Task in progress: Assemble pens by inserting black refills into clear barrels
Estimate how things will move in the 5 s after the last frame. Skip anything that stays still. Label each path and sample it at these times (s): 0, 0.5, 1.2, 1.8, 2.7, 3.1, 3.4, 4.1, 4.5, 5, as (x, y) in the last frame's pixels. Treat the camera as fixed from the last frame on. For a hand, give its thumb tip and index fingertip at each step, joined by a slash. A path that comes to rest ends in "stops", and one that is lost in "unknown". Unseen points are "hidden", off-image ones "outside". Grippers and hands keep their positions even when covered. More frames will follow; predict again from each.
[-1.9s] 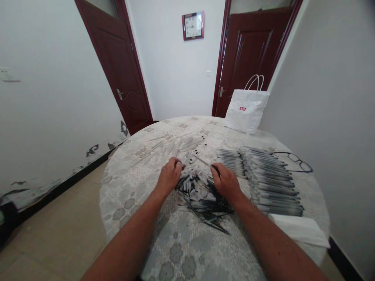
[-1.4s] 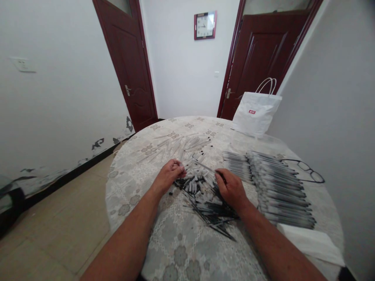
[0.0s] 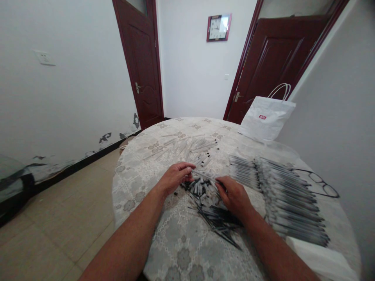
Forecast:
left hand: (193, 169)/(196, 168) (197, 168)/(196, 166) (198, 169)/(198, 169) (206, 178)/(208, 176) (199, 169)/(198, 171) (197, 168)/(197, 170) (196, 167)/(196, 170) (192, 166)/(194, 169) stops
right hand: (218, 186)/(216, 182) (215, 185)/(212, 181) (215, 181)/(213, 187) (216, 186)/(213, 185) (248, 184)/(245, 183) (246, 183)/(242, 184) (242, 182)/(239, 183) (244, 183)/(239, 182) (232, 180)/(230, 180) (230, 181)/(228, 180)

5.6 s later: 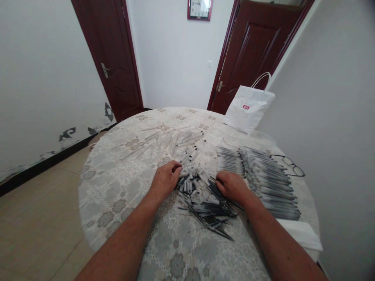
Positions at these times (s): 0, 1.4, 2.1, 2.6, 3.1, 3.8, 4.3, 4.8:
clear pen barrel: hidden (178, 163) (188, 172) (187, 174) (184, 173) (186, 173) (193, 174) (191, 176)
black pen refill: hidden (221, 168) (214, 177) (214, 173) (228, 161) (221, 164) (201, 180) hidden
left hand: (181, 168)/(183, 168) (178, 167)/(176, 168) (191, 177)/(191, 174) (190, 177)/(192, 176) (187, 169)/(191, 173) (189, 171)/(192, 175) (186, 169)/(188, 169) (190, 172)/(191, 174)
right hand: (217, 182)/(219, 183) (221, 171)/(233, 150) (224, 168)/(223, 160) (228, 165)/(227, 164) (242, 160)/(243, 159) (237, 161)/(237, 160) (208, 185)/(207, 186) (209, 185)/(209, 187)

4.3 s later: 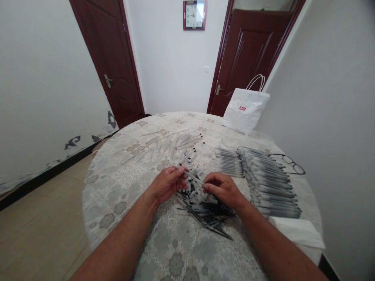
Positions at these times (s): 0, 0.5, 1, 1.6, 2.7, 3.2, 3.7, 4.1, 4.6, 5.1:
clear pen barrel: (190, 174) (189, 176) (175, 164) (175, 165) (185, 171) (183, 172) (184, 172) (183, 172) (185, 173) (186, 174)
left hand: (183, 170)/(186, 170) (187, 172)/(188, 175) (171, 160)/(174, 162) (178, 163)/(178, 165) (189, 171)/(185, 171) (192, 173)/(187, 173) stops
right hand: (205, 185)/(205, 185) (205, 185)/(207, 187) (198, 189)/(196, 190) (201, 179)/(201, 179) (202, 179)/(202, 177) (205, 179)/(203, 178) (204, 182)/(204, 177) (206, 181)/(204, 181) (205, 182)/(204, 181) (204, 182)/(204, 184)

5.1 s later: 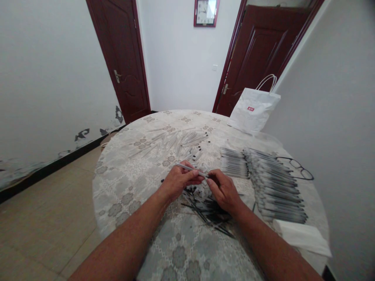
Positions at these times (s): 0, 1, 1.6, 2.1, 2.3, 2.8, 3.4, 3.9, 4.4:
clear pen barrel: (192, 170) (208, 165) (208, 166) (208, 167) (209, 164) (208, 167) (204, 167) (199, 168) (195, 168)
left hand: (198, 172)/(193, 171) (190, 179)/(192, 173) (195, 177)/(196, 174) (190, 171)/(192, 169) (184, 160)/(185, 159) (184, 160)/(186, 159) (180, 157)/(184, 156) (182, 158)/(183, 156) (184, 159)/(184, 157)
right hand: (210, 180)/(209, 182) (220, 171)/(218, 167) (220, 171)/(217, 167) (220, 172)/(216, 168) (222, 172)/(218, 167) (221, 174)/(219, 171) (217, 177)/(215, 174) (211, 180)/(208, 174) (207, 181)/(205, 177)

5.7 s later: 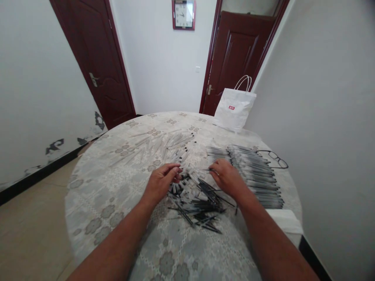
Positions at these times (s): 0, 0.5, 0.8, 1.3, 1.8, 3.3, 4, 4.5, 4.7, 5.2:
black pen refill: hidden hidden hidden hidden hidden hidden hidden (204, 171) (206, 165) (206, 162)
left hand: (179, 169)/(181, 167) (175, 166)/(175, 167) (174, 167)/(175, 167) (173, 166)/(174, 166) (172, 166)/(174, 167) (160, 168)/(161, 164) (167, 164)/(167, 164) (184, 162)/(182, 163) stops
right hand: (211, 173)/(209, 172) (217, 177)/(216, 176) (215, 175)/(215, 176) (214, 173)/(215, 173) (215, 170)/(215, 171) (202, 186)/(207, 185) (200, 181)/(201, 184) (204, 167)/(204, 158) (210, 163)/(214, 151) (215, 159)/(221, 155)

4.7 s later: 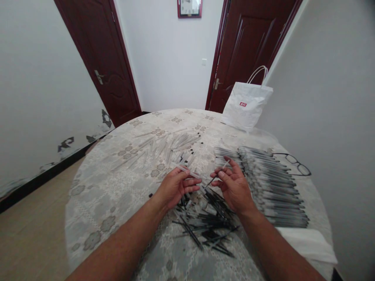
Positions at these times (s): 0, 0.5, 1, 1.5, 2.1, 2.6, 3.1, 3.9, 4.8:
clear pen barrel: (187, 172) (188, 172) (186, 172) (192, 172) (183, 167) (174, 165) (169, 164) (173, 165) (185, 169)
black pen refill: (216, 176) (216, 172) (212, 171) (202, 176) hidden hidden hidden hidden hidden
small pen tip: hidden hidden hidden hidden hidden hidden hidden (198, 181) (199, 174)
left hand: (191, 172)/(189, 172) (191, 172)/(189, 172) (189, 171)/(187, 171) (191, 172)/(190, 172) (184, 167)/(184, 169) (177, 164)/(174, 167) (173, 162)/(171, 165) (178, 163)/(176, 167) (190, 169)/(187, 170)
right hand: (221, 174)/(225, 158) (228, 170)/(234, 163) (226, 170)/(232, 165) (211, 183)/(206, 179) (215, 181)/(211, 180) (206, 186)/(201, 184) (202, 188)/(197, 185) (200, 186)/(198, 184) (202, 177)/(202, 176)

